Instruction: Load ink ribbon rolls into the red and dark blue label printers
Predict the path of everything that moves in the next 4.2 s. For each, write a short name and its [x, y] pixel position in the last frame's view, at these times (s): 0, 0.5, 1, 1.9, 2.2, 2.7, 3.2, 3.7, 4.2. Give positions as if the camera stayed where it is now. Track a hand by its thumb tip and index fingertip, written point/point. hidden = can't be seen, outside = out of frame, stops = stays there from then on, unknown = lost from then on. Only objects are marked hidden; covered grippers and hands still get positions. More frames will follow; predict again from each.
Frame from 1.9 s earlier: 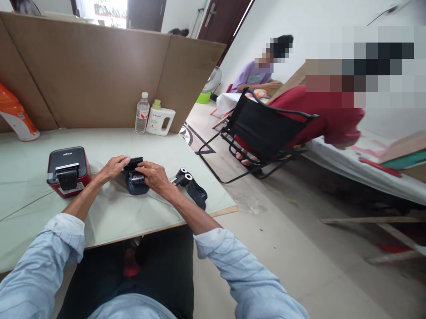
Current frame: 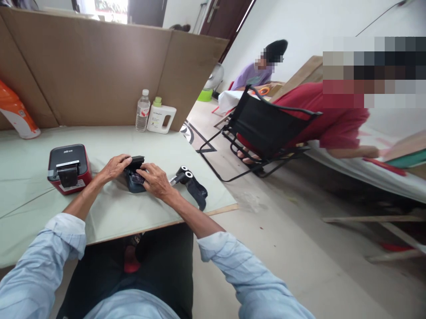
left hand: [132, 159]/[134, 161] [132, 172]/[134, 162] [131, 170]/[134, 163] [131, 167]/[134, 161] [131, 167]/[134, 160] [132, 169]/[134, 161] [132, 171]/[134, 163] [133, 186]/[132, 164] [135, 188]/[134, 161]
right hand: [143, 178]/[134, 172] [140, 188]/[136, 175] [139, 192]/[141, 165] [140, 181]/[139, 175] [139, 181]/[137, 176] [139, 176]/[139, 163] [139, 178]/[140, 165] [138, 182]/[143, 164] [138, 181]/[144, 164]

